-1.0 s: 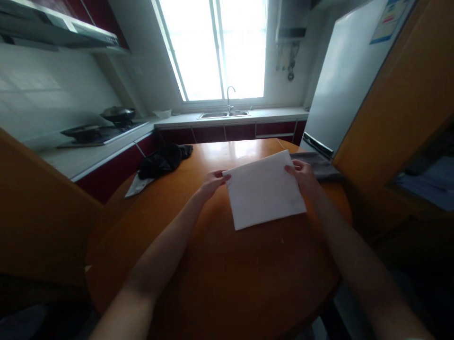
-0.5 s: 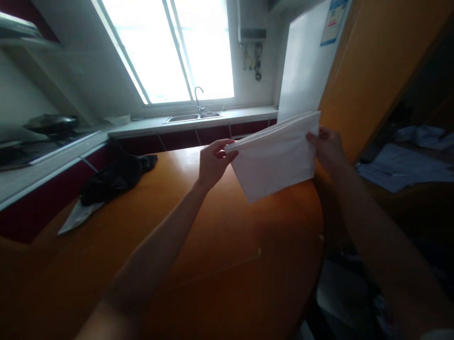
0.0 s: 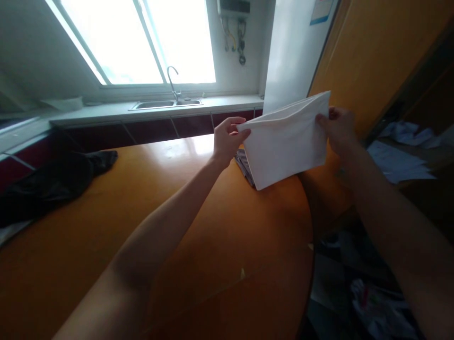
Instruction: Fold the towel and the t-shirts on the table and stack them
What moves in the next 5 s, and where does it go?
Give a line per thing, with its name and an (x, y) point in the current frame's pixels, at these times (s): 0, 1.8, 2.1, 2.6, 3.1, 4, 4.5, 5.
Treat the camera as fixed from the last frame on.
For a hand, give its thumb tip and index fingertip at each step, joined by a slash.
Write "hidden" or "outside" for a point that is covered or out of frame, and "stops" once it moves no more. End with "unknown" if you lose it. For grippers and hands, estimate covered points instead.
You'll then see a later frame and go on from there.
folded white cloth: (287, 143) (264, 160) (268, 164) stops
left hand: (249, 132)/(245, 122) (245, 148)/(244, 140) (258, 155)/(254, 148) (245, 147)/(244, 144) (197, 168)/(197, 164) (179, 211)/(183, 199) (179, 214)/(182, 202) (180, 214)/(183, 204)
right hand: (316, 118)/(316, 113) (271, 141)/(273, 138) (263, 145)/(267, 142) (256, 151)/(258, 148) (205, 196)/(208, 181) (185, 207)/(186, 197) stops

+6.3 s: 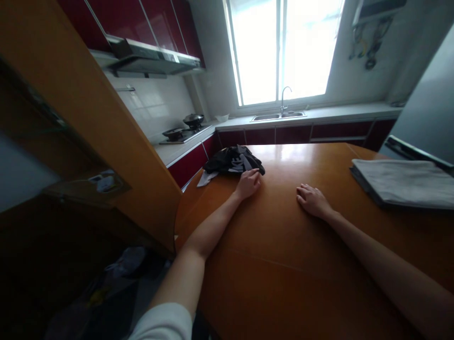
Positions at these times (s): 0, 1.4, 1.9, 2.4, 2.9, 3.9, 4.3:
black Nike t-shirt: (239, 161) (268, 170) (275, 177) (279, 177) (288, 180) stops
left hand: (258, 181)/(262, 174) (260, 181)/(257, 181) (265, 182)/(269, 180) (267, 182)/(268, 183) (252, 180)/(255, 180) stops
right hand: (298, 196)/(297, 189) (296, 192)/(293, 190) (298, 190)/(299, 187) (316, 183)/(313, 183) (341, 181)/(338, 178) (324, 183)/(326, 185) (328, 180)/(328, 183)

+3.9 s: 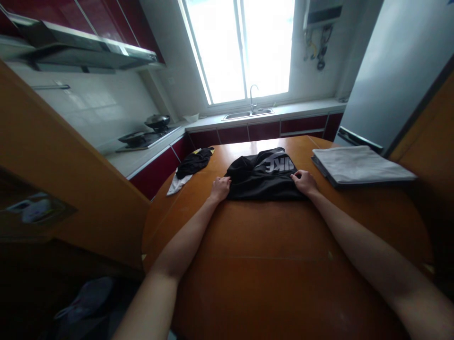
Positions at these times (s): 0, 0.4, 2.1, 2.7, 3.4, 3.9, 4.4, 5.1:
black Nike t-shirt: (262, 177) (261, 176) (263, 208) (262, 206) (268, 247) (266, 235) (263, 224) (268, 220)
left hand: (230, 181)/(233, 178) (228, 182)/(230, 180) (179, 213)/(178, 207) (221, 266)/(228, 252) (224, 210)/(225, 205) (245, 181)/(247, 178) (221, 167)/(218, 166) (228, 162)/(226, 162)
right hand: (291, 175)/(293, 177) (294, 172)/(295, 175) (367, 216)/(365, 210) (311, 254)/(311, 255) (308, 207)/(306, 210) (287, 161)/(290, 164) unknown

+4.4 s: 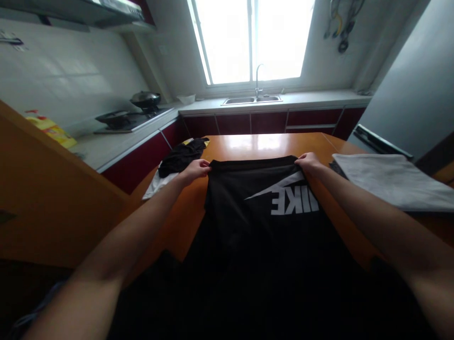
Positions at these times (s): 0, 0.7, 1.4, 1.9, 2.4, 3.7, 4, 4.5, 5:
black Nike t-shirt: (262, 246) (266, 236) (261, 225) (261, 226) (264, 223) (259, 216) stops
left hand: (215, 169)/(211, 166) (224, 162)/(222, 161) (218, 152)/(214, 152) (220, 160)/(216, 161) (222, 152)/(218, 144) (237, 161)/(234, 154) (238, 159)/(235, 153) (242, 185)/(246, 174) (239, 275)/(254, 245)

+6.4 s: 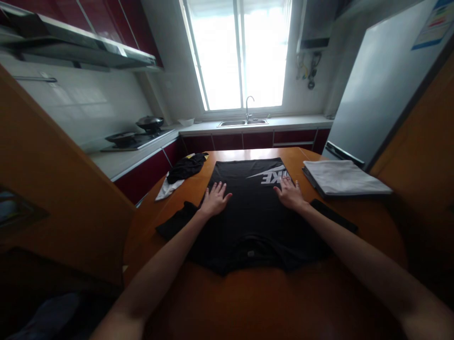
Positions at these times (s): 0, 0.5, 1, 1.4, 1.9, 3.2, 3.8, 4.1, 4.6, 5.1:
black Nike t-shirt: (250, 211) (250, 211) (250, 211) (250, 211) (250, 211) (246, 202) (249, 204) (249, 206) (246, 201) (246, 203)
left hand: (232, 194)/(227, 185) (251, 223)/(249, 206) (251, 224)/(250, 209) (250, 224)/(250, 209) stops
right hand: (275, 187)/(279, 179) (256, 222)/(256, 208) (256, 224)/(256, 211) (257, 225)/(256, 211) (259, 220)/(260, 206) (327, 212)/(332, 205) (319, 205)/(320, 204) (299, 197)/(295, 197) (303, 195)/(298, 193) (302, 194)/(300, 198)

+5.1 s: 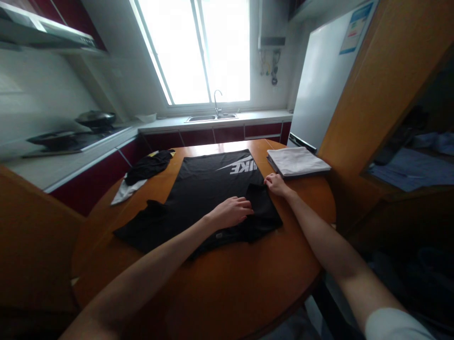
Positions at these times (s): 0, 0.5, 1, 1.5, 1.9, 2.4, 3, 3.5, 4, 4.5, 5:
left hand: (247, 217)/(254, 215) (244, 211)/(247, 211) (278, 221)/(282, 219) (281, 223)/(281, 224) (263, 202)/(266, 194) (251, 194)/(247, 186) (252, 192)/(251, 181) (249, 191)/(253, 191) (265, 204)/(264, 192) (264, 201)/(262, 189) (255, 195)/(259, 188)
right hand: (265, 180)/(264, 184) (263, 181)/(265, 184) (264, 181)/(265, 183) (262, 182)/(265, 184) (262, 183)/(265, 184) (262, 182)/(262, 184) (257, 180)/(257, 180) (265, 179)/(262, 179) (268, 176)/(265, 178) (267, 177)/(264, 177) (262, 180)/(258, 174)

